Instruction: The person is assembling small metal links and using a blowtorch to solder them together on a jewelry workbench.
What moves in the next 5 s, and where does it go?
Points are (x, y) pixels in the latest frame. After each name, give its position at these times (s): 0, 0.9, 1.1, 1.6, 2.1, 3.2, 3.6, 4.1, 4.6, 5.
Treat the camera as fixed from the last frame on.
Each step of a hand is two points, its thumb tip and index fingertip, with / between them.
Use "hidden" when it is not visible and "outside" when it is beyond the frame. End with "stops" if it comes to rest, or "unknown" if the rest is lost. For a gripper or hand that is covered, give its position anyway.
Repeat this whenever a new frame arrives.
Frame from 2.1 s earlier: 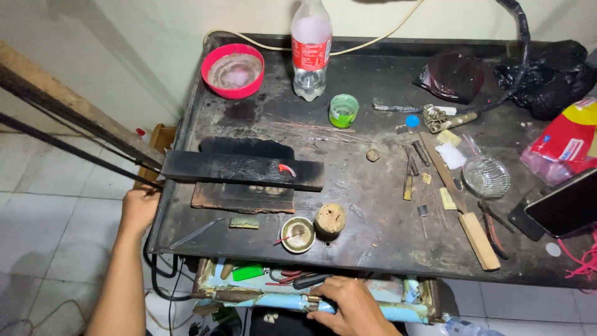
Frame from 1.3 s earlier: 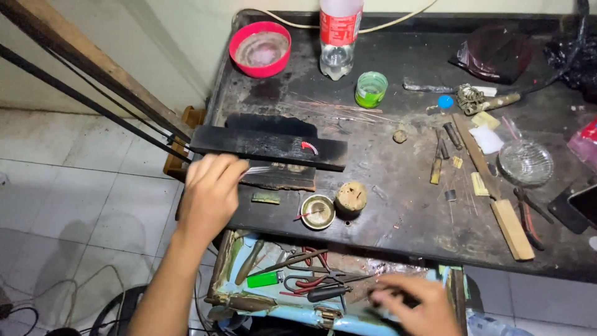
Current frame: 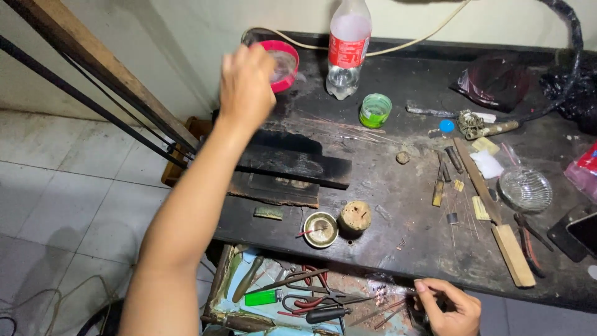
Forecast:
curved metal link chain piece: hidden hidden hidden hidden hidden (246, 167) (246, 175) (285, 198) (328, 232) (330, 223)
curved metal tweezers: hidden hidden hidden hidden hidden (231, 180) (251, 190) (276, 203) (302, 234) (277, 221)
left hand: (254, 77)/(269, 69) (259, 75)/(250, 69) (260, 75)/(251, 69) (242, 46)/(247, 42) (236, 47)/(238, 52) (219, 188)/(218, 186) (225, 194)/(223, 191) (265, 209)/(267, 206) (293, 234)/(297, 236) (273, 222)/(278, 221)
right hand: (420, 283)/(419, 285) (418, 278)/(415, 281) (418, 278)/(415, 280) (418, 281)/(415, 284) (420, 282)/(420, 284) (516, 234)/(586, 221) (401, 273)/(417, 246) (367, 273)/(371, 251) (346, 243)/(345, 227) (336, 231)/(338, 220)

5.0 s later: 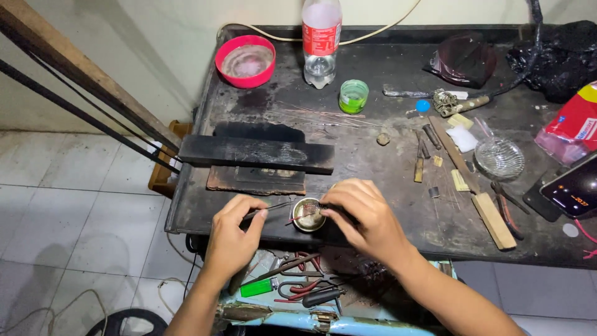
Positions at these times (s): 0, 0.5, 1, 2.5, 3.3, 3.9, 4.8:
curved metal link chain piece: (317, 207) (306, 193) (309, 199) (342, 225) (363, 245) (364, 243) (362, 238)
left hand: (262, 212)/(267, 211) (294, 208)/(293, 195) (304, 200)/(306, 193) (343, 244)/(336, 223) (350, 249)/(356, 243) (346, 253)/(345, 252) (349, 249)/(350, 250)
right hand: (322, 213)/(324, 202) (316, 196)/(313, 189) (312, 201)/(309, 190) (352, 230)/(349, 221) (362, 250)/(365, 236) (360, 256)/(367, 227) (360, 250)/(359, 246)

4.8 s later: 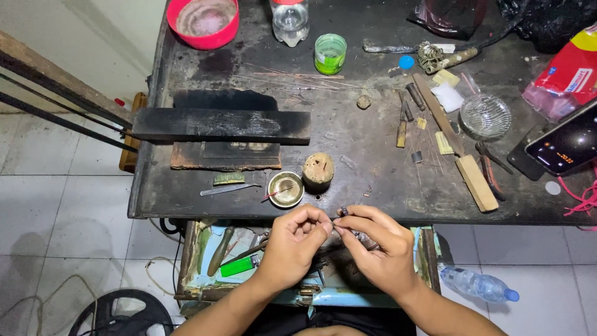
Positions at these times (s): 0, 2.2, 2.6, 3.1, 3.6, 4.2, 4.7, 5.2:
curved metal link chain piece: (341, 215) (366, 220) (352, 224) (371, 229) (356, 227) (354, 233) (371, 220) (342, 219)
left hand: (329, 226)/(329, 227) (45, 265)/(58, 248) (295, 243)/(297, 232) (354, 229)/(353, 230) (345, 224)/(344, 229) (345, 228)/(347, 231) (335, 213)/(336, 206) (333, 223)/(333, 217)
right hand: (340, 227)/(339, 223) (358, 228)/(375, 219) (355, 227)/(357, 221) (368, 229)/(367, 222) (360, 229)/(363, 224) (356, 228)/(356, 228) (370, 227)/(370, 211) (341, 225)/(357, 208)

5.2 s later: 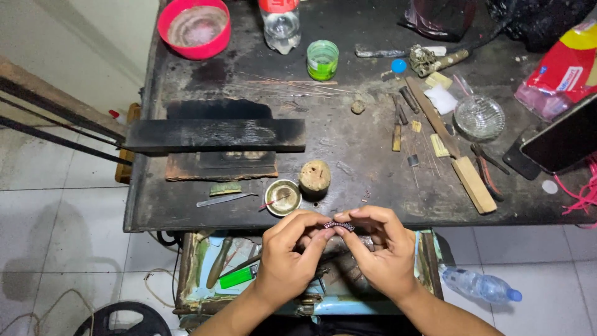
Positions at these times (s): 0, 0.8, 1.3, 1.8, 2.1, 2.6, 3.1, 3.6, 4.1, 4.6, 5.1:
curved metal link chain piece: (339, 226) (295, 186) (317, 129) (312, 106) (314, 134) (318, 157) (334, 149) (332, 147) (329, 146) (329, 151) (333, 164)
thin red-handled needle file: hidden hidden hidden hidden hidden hidden (315, 261) (315, 261) (318, 248) (322, 234) (326, 219)
left hand: (329, 231)/(329, 224) (280, 197)/(275, 186) (283, 132)/(277, 144) (278, 133)/(262, 115) (307, 142)/(300, 125) (294, 165)/(283, 149) (257, 262)/(258, 253) (289, 277)/(290, 277) (313, 276)/(320, 272) (325, 266)/(334, 258) (324, 198)/(328, 192)
right hand: (338, 232)/(353, 214) (317, 210)/(327, 188) (322, 130)/(330, 125) (315, 107)/(322, 99) (317, 135)/(323, 128) (319, 162)/(326, 156) (330, 150)/(342, 144) (329, 148)/(343, 145) (327, 148)/(339, 145) (325, 156)/(338, 147) (331, 168)/(345, 164)

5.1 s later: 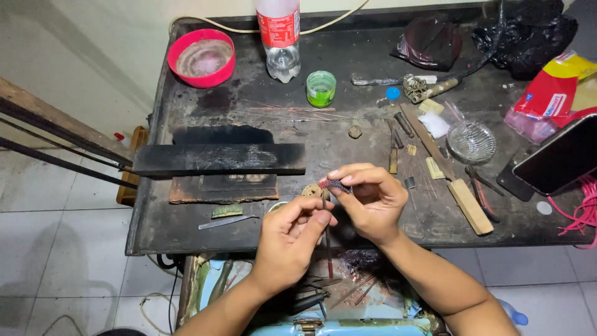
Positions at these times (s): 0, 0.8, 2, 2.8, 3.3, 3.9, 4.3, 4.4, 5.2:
curved metal link chain piece: (335, 184) (324, 187) (333, 185) (330, 193) (330, 197) (331, 200) (332, 203) (332, 204) (333, 208)
thin red-handled needle file: (328, 238) (319, 244) (339, 235) (340, 241) (342, 242) (342, 243) (341, 246) (341, 246) (340, 251)
left hand: (326, 217)/(330, 212) (323, 211)/(316, 211) (333, 208)/(314, 198) (331, 218)/(316, 189) (332, 221)/(316, 194) (332, 224)/(317, 198) (333, 228)/(318, 202) (333, 229)/(318, 203) (331, 232)/(319, 206)
right hand: (333, 188)/(346, 184) (325, 192)/(336, 186) (330, 185)/(333, 181) (327, 192)/(328, 188) (328, 194)/(327, 190) (330, 196)/(329, 194) (333, 197)/(331, 197) (334, 198)/(332, 198) (334, 203)/(331, 200)

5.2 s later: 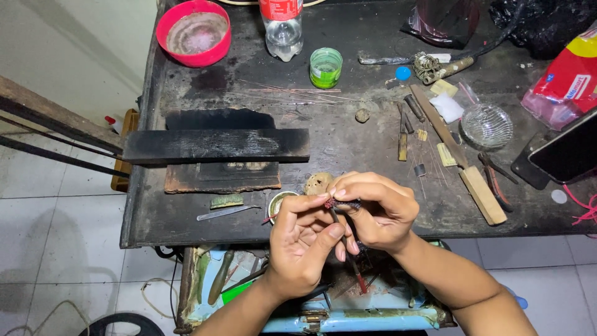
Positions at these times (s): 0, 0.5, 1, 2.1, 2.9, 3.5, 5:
curved metal link chain piece: (341, 204) (341, 204) (344, 188) (335, 188) (328, 192) (330, 193) (334, 200)
thin red-handled needle file: (348, 248) (347, 249) (335, 219) (327, 237) (334, 234) (325, 210) (340, 238)
left hand: (340, 230)/(326, 202) (338, 231)/(325, 204) (340, 227)/(314, 191) (329, 216)/(309, 187) (328, 213)/(306, 171) (330, 212)/(304, 180) (336, 221)/(317, 193)
right hand: (343, 198)/(340, 195) (342, 199)/(340, 196) (340, 190)/(348, 184) (332, 185)/(327, 175) (328, 190)/(324, 184) (329, 191)/(327, 182) (335, 195)/(331, 193)

